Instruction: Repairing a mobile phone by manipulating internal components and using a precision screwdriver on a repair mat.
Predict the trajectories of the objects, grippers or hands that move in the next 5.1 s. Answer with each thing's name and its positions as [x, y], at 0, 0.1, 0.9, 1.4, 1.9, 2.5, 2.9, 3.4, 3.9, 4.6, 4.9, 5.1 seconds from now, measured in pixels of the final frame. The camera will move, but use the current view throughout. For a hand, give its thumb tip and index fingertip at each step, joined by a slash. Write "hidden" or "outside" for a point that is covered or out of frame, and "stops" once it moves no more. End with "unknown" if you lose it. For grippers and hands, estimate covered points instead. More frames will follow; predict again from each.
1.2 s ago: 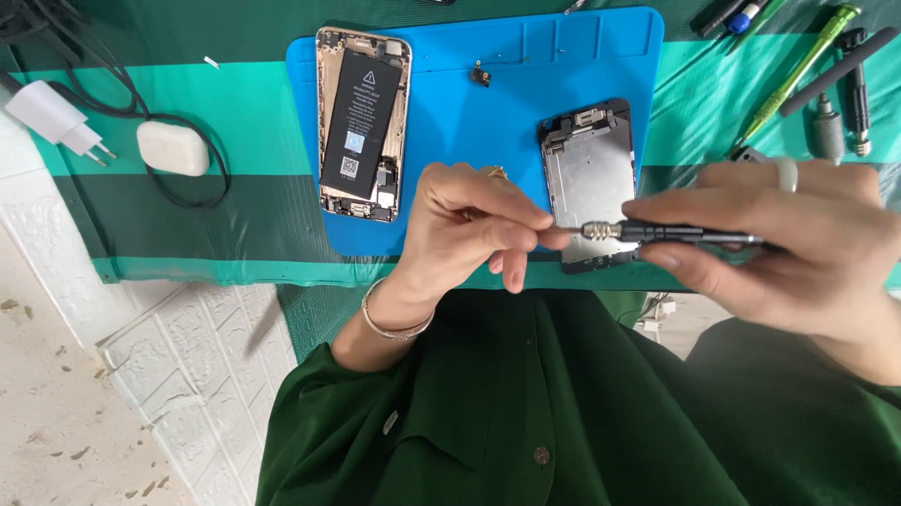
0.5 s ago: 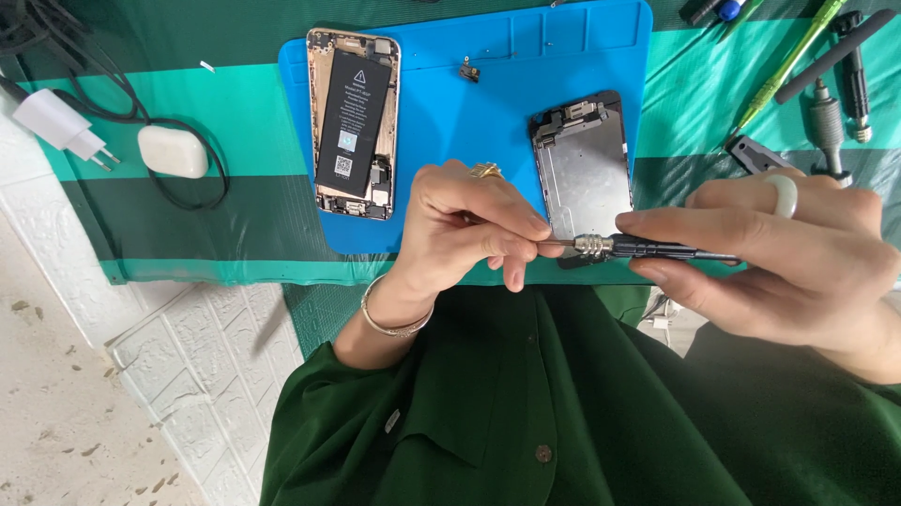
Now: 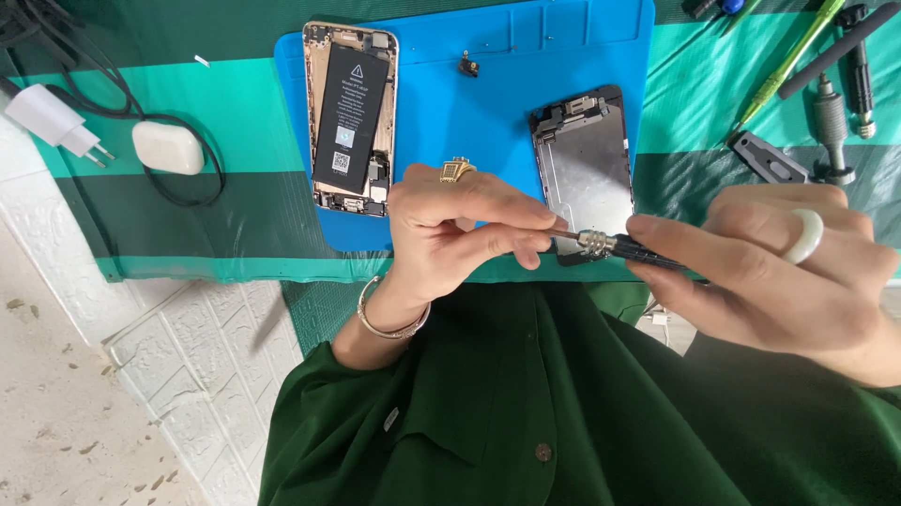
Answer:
black precision screwdriver with silver chuck: [645, 254] [645, 249] [642, 250] [655, 237] [688, 156] [623, 125] [612, 126] [583, 115] [587, 113] [575, 115] [574, 110] [574, 107]
left hand: [543, 238]/[544, 219] [542, 233]/[547, 221] [538, 225]/[543, 219] [554, 223]/[551, 209] [541, 166]/[533, 136] [542, 152]/[544, 111] [544, 149]/[543, 111] [540, 143]/[542, 110] [541, 145]/[542, 113] [542, 145]/[546, 111] stops
right hand: [635, 270]/[646, 224] [634, 266]/[650, 221] [650, 277]/[645, 223] [648, 266]/[647, 204] [665, 182]/[672, 130] [609, 151]/[605, 97] [602, 156]/[594, 100] [581, 139]/[614, 108] [580, 144]/[639, 113] [585, 130]/[627, 98] [668, 110]/[628, 92] [585, 119]/[637, 92]

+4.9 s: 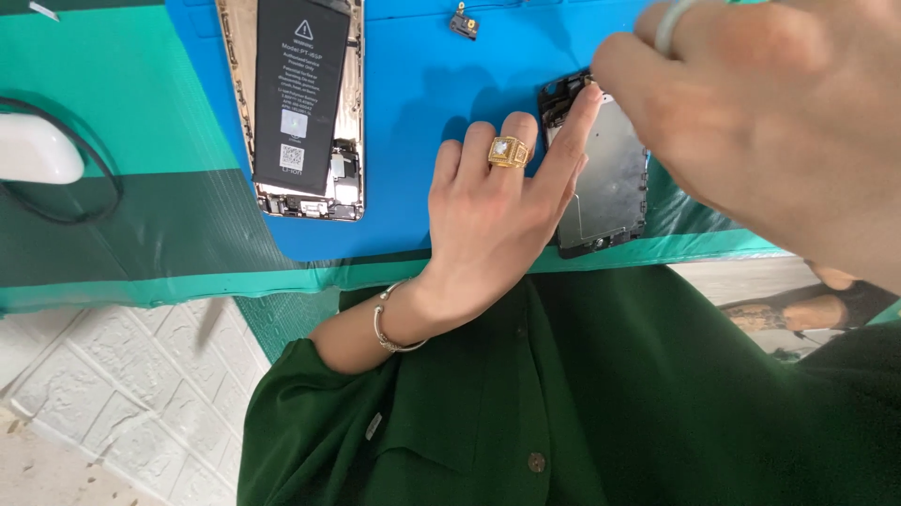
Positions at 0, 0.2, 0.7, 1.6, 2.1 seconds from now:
black precision screwdriver with silver chuck: [613, 89] [614, 85] [615, 78] [637, 75] [653, 84]
right hand: [737, 93]/[690, 67] [629, 103]/[707, 70] [628, 102]/[683, 60] [610, 109]/[694, 81] [641, 102]/[657, 64]

